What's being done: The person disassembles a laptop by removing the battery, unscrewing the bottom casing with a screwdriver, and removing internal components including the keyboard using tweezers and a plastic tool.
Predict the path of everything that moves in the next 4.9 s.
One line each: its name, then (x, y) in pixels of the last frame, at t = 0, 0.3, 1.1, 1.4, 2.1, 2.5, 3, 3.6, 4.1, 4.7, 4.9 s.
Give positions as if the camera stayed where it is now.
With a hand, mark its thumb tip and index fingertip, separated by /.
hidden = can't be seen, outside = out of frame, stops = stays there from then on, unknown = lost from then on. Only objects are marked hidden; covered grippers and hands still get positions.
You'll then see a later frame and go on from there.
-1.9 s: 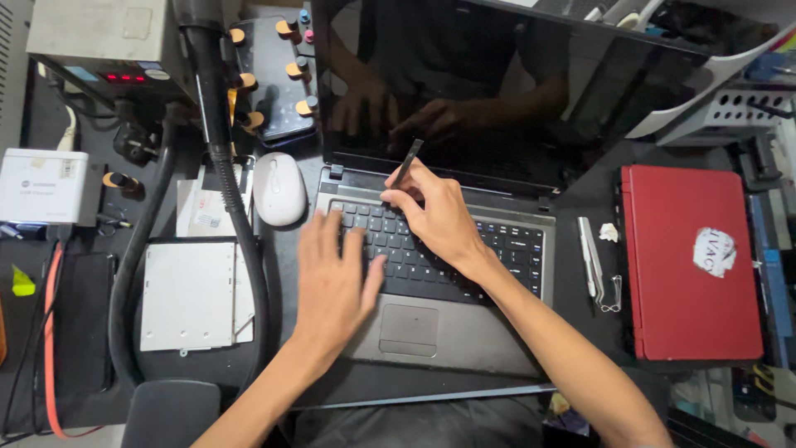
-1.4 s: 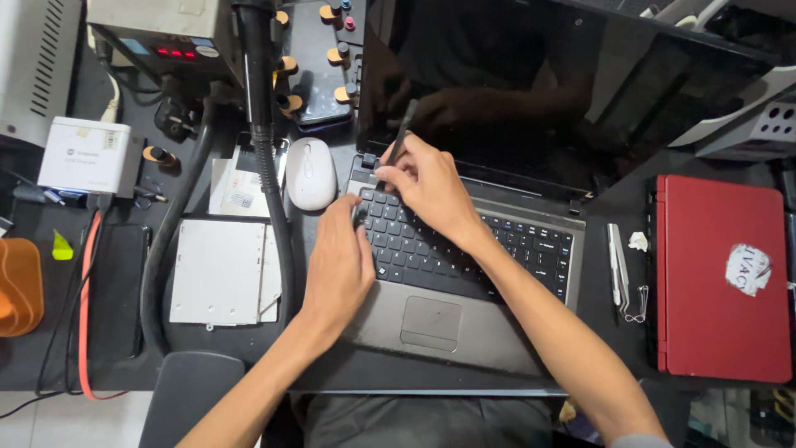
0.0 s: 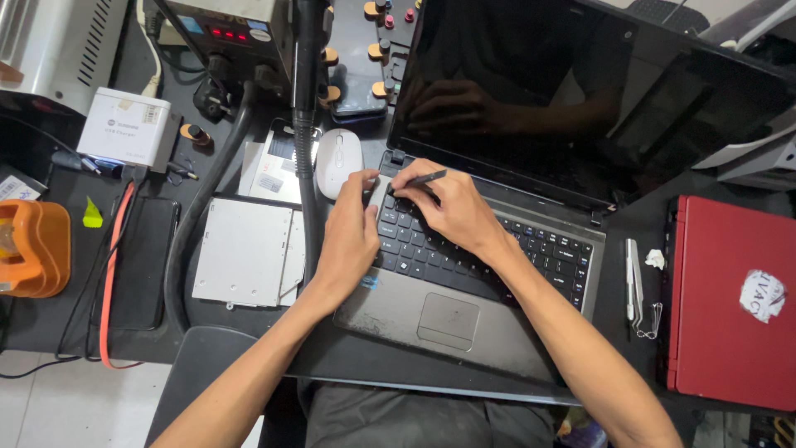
black plastic pry tool: (422, 179) (407, 170) (368, 146) (361, 137) (429, 163) (429, 178) (399, 167) (338, 145) (336, 141) (637, 205) (673, 278)
left hand: (371, 208)/(372, 175) (370, 207)/(372, 174) (368, 210)/(363, 191) (367, 209)/(362, 192) (365, 207)/(362, 196) (365, 210)/(363, 198) (363, 210)/(363, 200) (364, 213)/(360, 201) (363, 212)/(360, 201) (438, 238)/(432, 204) (498, 263)/(493, 216)
right hand: (400, 191)/(397, 182) (392, 188)/(390, 178) (378, 175)/(384, 161) (375, 175)/(382, 161) (401, 183)/(397, 174) (404, 193)/(399, 184) (389, 187)/(389, 176) (368, 183)/(364, 171) (369, 181)/(364, 170) (569, 214)/(564, 208) (628, 278)/(630, 266)

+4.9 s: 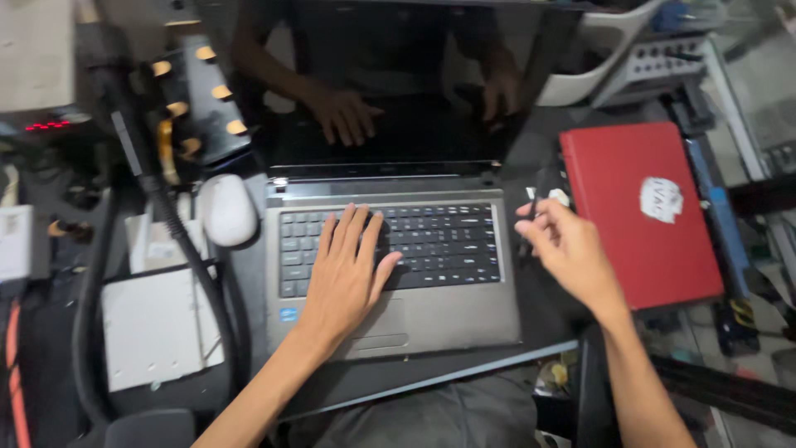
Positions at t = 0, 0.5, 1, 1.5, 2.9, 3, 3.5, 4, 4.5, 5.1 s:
black laptop keyboard: (391, 249) (391, 249) (391, 249) (386, 263) (391, 257) (389, 254) (399, 280) (396, 325) (402, 321) (503, 304)
black plastic pry tool: (531, 218) (546, 270) (546, 270) (546, 270) hidden hidden hidden hidden hidden hidden
slim silver craft knife: (534, 224) (534, 224) (540, 244) (534, 240) (525, 221) (527, 218) (575, 225) (518, 225) (524, 234) (506, 256)
left hand: (396, 256)/(375, 215) (449, 238)/(431, 205) (453, 230)/(420, 211) (465, 235)/(422, 214) (460, 226)/(415, 215) (448, 229)/(409, 213) (380, 309)/(399, 286) (379, 363)/(396, 334) (384, 351)/(401, 322) (496, 321)/(523, 291)
right hand: (518, 226)/(518, 214) (533, 264)/(540, 243) (563, 253)/(569, 237) (549, 259)/(559, 242) (488, 249)/(511, 246) (490, 247)/(515, 247) (568, 228)/(555, 241) (515, 239)/(508, 235) (526, 253)/(537, 233) (578, 353)/(612, 311)

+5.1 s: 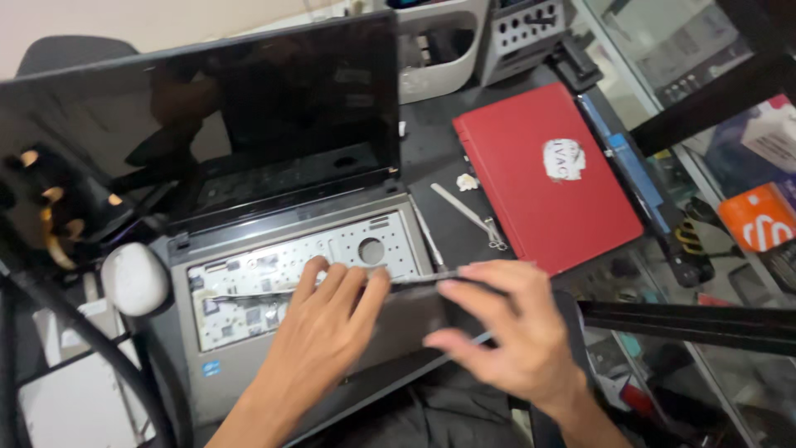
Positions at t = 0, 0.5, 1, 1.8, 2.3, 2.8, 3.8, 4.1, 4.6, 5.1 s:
dark gray Acer laptop: (296, 243) (296, 243) (296, 243) (296, 243) (296, 243) (296, 243) (296, 243) (295, 234) (314, 264) (329, 268)
black laptop keyboard: (354, 294) (483, 255) (540, 170) (526, 167) (515, 177) stops
slim silver craft knife: (427, 234) (427, 234) (427, 234) (427, 234) (427, 234) (420, 203) (409, 228) stops
left hand: (370, 309)/(381, 274) (490, 245)/(513, 197) (480, 254)/(482, 212) (373, 298)/(368, 267) (231, 311)/(223, 294) (186, 297)/(180, 280) (288, 397)/(282, 329) (283, 378)/(305, 348) (317, 384)/(325, 402) (276, 381)/(291, 335)
right hand: (448, 317)/(461, 270) (489, 310)/(505, 234) (502, 212)/(555, 162) (490, 195)/(532, 152) (419, 186)/(412, 176) (413, 216)/(408, 197) (217, 106)/(190, 31) (183, 91)/(163, 55) (322, 341)/(275, 328) (341, 362)/(305, 348)

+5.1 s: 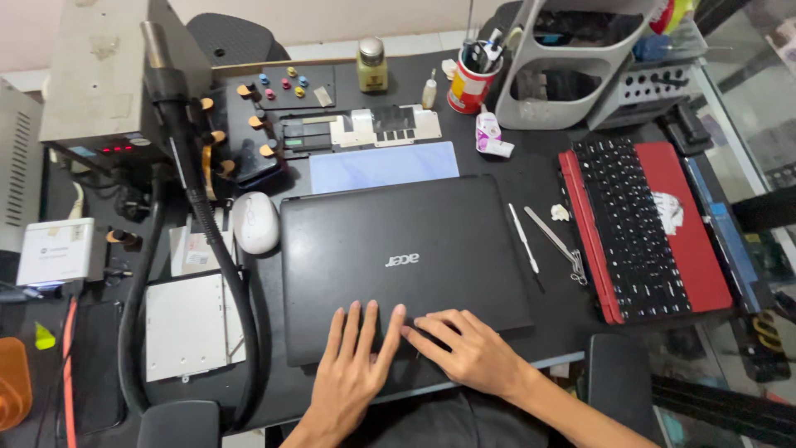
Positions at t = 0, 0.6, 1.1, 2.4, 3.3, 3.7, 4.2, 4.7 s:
dark gray Acer laptop: (403, 266) (399, 268) (408, 263) (379, 193) (403, 240) stops
left hand: (368, 348)/(397, 309) (373, 352)/(386, 317) (378, 335)/(394, 298) (274, 228)/(258, 213) (309, 242)/(291, 238) (313, 241)/(285, 247) (326, 238)/(284, 251) (344, 219)/(298, 181)
right hand: (433, 347)/(408, 324) (488, 307)/(479, 301) (514, 247)/(513, 209) (506, 188)/(517, 183) (483, 199)/(509, 221) (475, 201)/(505, 221) (470, 196)/(501, 210) (428, 70)/(452, 27)

